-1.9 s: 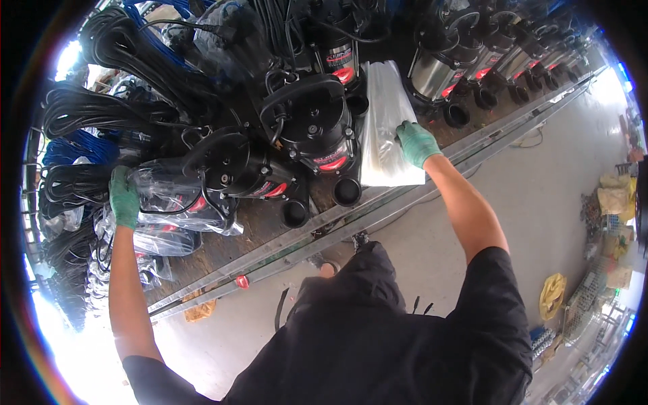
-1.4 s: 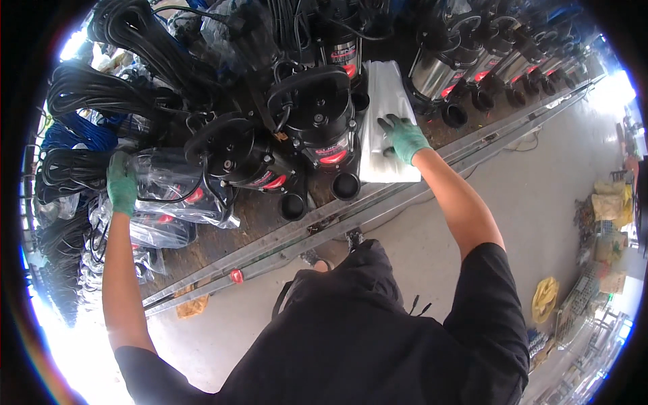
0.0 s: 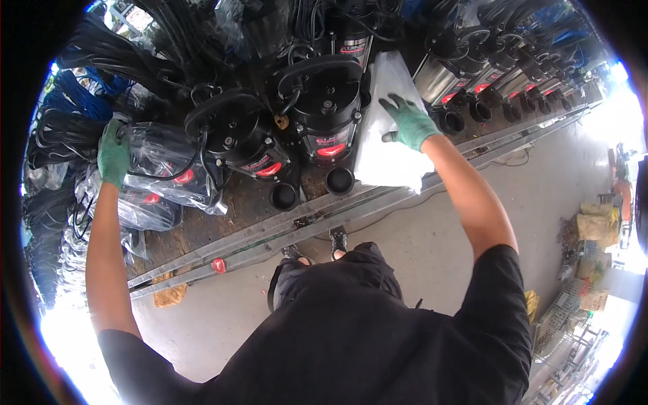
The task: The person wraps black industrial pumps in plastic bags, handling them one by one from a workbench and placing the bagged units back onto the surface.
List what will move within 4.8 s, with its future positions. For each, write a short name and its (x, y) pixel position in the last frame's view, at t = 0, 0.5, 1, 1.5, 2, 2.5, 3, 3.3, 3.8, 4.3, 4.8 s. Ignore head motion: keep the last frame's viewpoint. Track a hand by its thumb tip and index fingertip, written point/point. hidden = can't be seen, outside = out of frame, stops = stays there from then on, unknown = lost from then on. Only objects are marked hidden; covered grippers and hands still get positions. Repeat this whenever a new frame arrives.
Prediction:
clear plastic bag: (392, 132) (401, 131) (407, 128) (428, 139) (453, 188) (386, 198) (355, 210) (374, 193) (375, 226) (371, 223) (304, 224)
clear plastic bag: hidden (401, 135) (407, 131) (431, 146) (457, 196) (403, 197) (385, 191) (450, 199) (423, 226) (406, 219) (364, 190)
left hand: (122, 135)/(116, 121) (122, 137)/(115, 123) (121, 138)/(115, 123) (367, 178)/(373, 167) (436, 187)/(447, 187) (370, 190)/(366, 190) (299, 192)/(314, 187) (291, 191)/(299, 190) (313, 201)/(317, 197) (315, 219)/(309, 214) (220, 228)/(221, 217)
right hand: (387, 129)/(385, 104) (425, 99)/(420, 90) (456, 125)/(449, 110) (481, 162)/(484, 140) (500, 205)/(501, 172) (407, 235)/(418, 202) (379, 198)/(375, 186) (513, 186)/(516, 175) (323, 230)/(332, 201) (316, 206)/(319, 199) (361, 193)/(358, 181)

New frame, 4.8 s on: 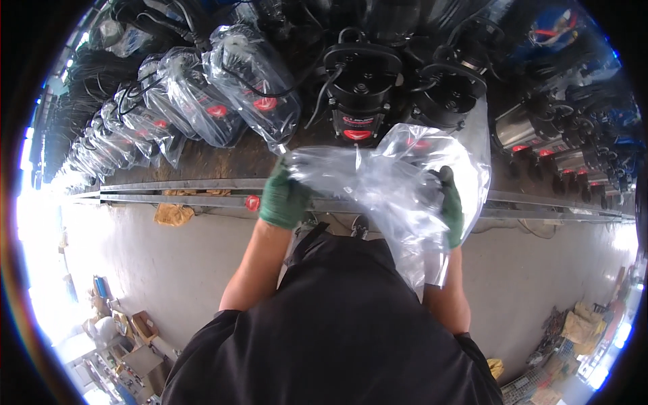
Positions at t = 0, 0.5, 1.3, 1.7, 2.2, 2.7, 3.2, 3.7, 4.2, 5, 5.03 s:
black and steel pump with red label: (359, 93) (359, 93) (359, 93) (346, 107) (339, 116) (349, 117) (301, 152) (293, 155) (298, 145) (340, 181) (340, 182)
clear plastic bag: (380, 192) (321, 209) (362, 215) (354, 223) (353, 231) (343, 213) (344, 223) (339, 212) (334, 214) (319, 204) (319, 201)
clear plastic bag: (440, 187) (439, 202) (382, 176) (399, 171) (406, 167) (403, 144) (390, 114) (386, 116) (387, 113) (406, 152) (407, 155)
left hand: (295, 162)/(299, 152) (264, 193)/(267, 198) (314, 187)/(314, 191) (307, 201)/(308, 198) (320, 194)/(317, 196) (340, 147)/(341, 145) (311, 187)/(314, 181) (308, 165)/(308, 168) (320, 149)/(320, 150) (340, 163)/(341, 159) (344, 162)/(346, 159)
right hand: (438, 189)/(438, 178) (342, 189)/(342, 190) (360, 98)/(350, 38) (345, 84)/(357, 69) (335, 40)/(353, 35) (353, 56)/(370, 53) (274, 118)/(292, 112) (269, 114)/(288, 110) (294, 135)/(308, 130) (339, 234)/(332, 220) (339, 237)/(332, 223)

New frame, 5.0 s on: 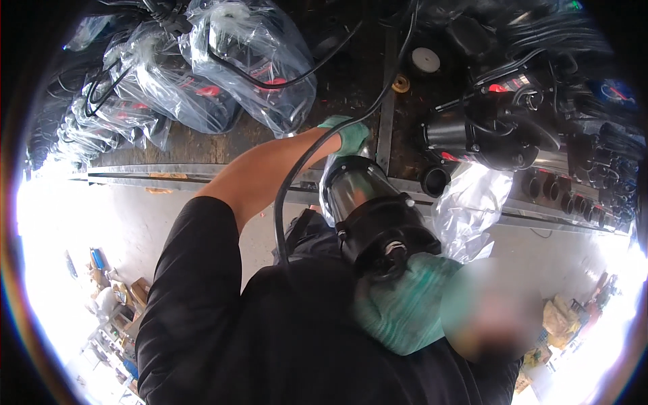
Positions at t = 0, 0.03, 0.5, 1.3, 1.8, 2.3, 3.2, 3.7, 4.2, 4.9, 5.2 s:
black and steel pump with red label: (375, 218) (375, 218) (363, 260) (321, 172) (314, 191) (314, 191) (314, 191) (314, 191) (340, 169) (327, 113) (343, 69)
clear plastic bag: (329, 192) (330, 190) (354, 219) (323, 152) (301, 148) (330, 155) (344, 167) (331, 183) (339, 168) (328, 114) (342, 69)
clear plastic bag: (466, 223) (466, 225) (449, 238) (420, 259) (449, 216) (399, 339) (367, 280) (393, 299) (391, 223) (376, 218) (362, 198)
left hand: (354, 148)/(355, 142) (360, 149)/(362, 144) (388, 119)/(388, 119) unknown
right hand: (380, 306)/(376, 295) (380, 308)/(376, 298) (407, 246)/(426, 232) (343, 93)/(360, 70) (444, 83)/(439, 66) (419, 271)/(451, 206) (394, 165)/(377, 160) (385, 171)/(384, 145) (382, 112)/(414, 103) (324, 158)/(340, 142) (345, 126)/(357, 118)

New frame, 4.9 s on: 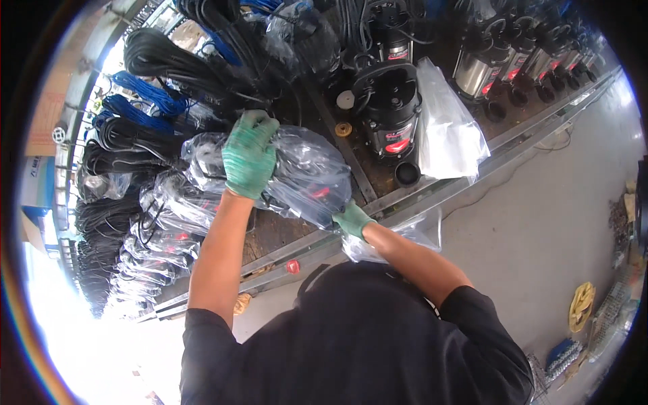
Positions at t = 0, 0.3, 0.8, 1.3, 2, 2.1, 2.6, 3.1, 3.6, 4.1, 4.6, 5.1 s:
black and steel pump with red label: (299, 177) (291, 145) stops
clear plastic bag: (301, 177) (290, 145) stops
clear plastic bag: (400, 238) (376, 228) (421, 207) (419, 227) (409, 247) (403, 254) (395, 254) (391, 248) (419, 213) (425, 227) (418, 229) (412, 237)
left hand: (267, 143)/(274, 126) (246, 110)/(253, 91) (362, 189)/(353, 145) (368, 207)/(369, 198) (347, 224)/(355, 220) (348, 229)/(358, 225) (350, 233)/(354, 224) (381, 256)/(380, 240) (369, 233)/(373, 220) (364, 217)/(364, 215) (376, 240)/(374, 233) (387, 244)/(386, 236)
right hand: (330, 214)/(338, 197) (328, 182)/(336, 172) (407, 124)/(389, 137) (408, 205)/(394, 177) (452, 209)/(446, 182) (434, 217)/(431, 175) (401, 244)/(408, 241) (382, 269)/(386, 254) (447, 206)/(445, 206) (448, 215)/(445, 202) (406, 105)/(390, 65) (354, 85)/(368, 72)

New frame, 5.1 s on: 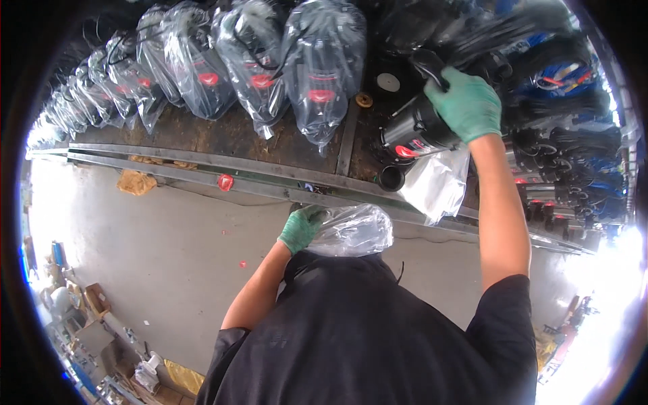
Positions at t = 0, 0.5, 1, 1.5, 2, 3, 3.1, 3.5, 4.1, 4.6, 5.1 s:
black and steel pump with red label: (425, 124) (387, 126) (394, 124) (365, 156) (386, 188) (413, 202) (414, 203) (417, 198) (434, 166) (403, 135) (383, 124)
clear plastic bag: (349, 230) (351, 229) (341, 218) (346, 216) (343, 216) (322, 203) (318, 206) (317, 202) (391, 196) (377, 140) (368, 98)
left hand: (324, 220)/(327, 213) (329, 213)/(334, 208) (334, 162)/(336, 156) (332, 192)/(337, 198) (317, 149)/(316, 148) (331, 153)/(327, 153) (324, 154)/(323, 151) (324, 168)/(321, 164) (418, 120)/(425, 115) (384, 58)/(397, 61) outside
right hand: (432, 82)/(446, 84) (398, 55)/(411, 55) (407, 55)/(417, 55) (357, 108)/(387, 116) (415, 186)/(434, 196) (449, 241)/(457, 237) (451, 245)/(458, 240) (438, 244)/(443, 239) (460, 127)/(466, 141) (425, 83)/(428, 92) (429, 89)/(435, 75)

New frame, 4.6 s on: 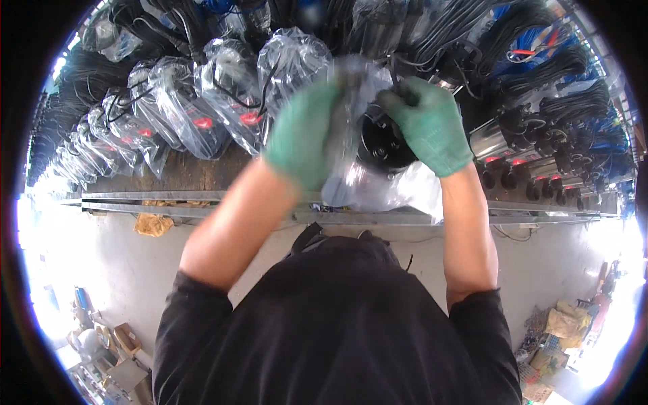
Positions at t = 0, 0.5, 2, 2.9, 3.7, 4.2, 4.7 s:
black and steel pump with red label: (377, 147) (358, 140) (358, 140) (358, 140) (361, 144) (372, 138) (378, 106)
clear plastic bag: (354, 157) (337, 121) (353, 140) (351, 149) (356, 154) (370, 141) (378, 106)
left hand: (343, 80)/(358, 79) (293, 19)/(310, 18) (364, 157)/(386, 123) (345, 125)/(390, 79) (370, 115)/(395, 98) (365, 111)/(378, 99) (364, 57)/(366, 45)
right hand: (388, 93)/(395, 100) (392, 97)/(398, 82) (369, 134)/(371, 131) (393, 136)/(396, 130) (398, 113)/(409, 102) (362, 194)/(367, 192) (414, 154)/(418, 146)

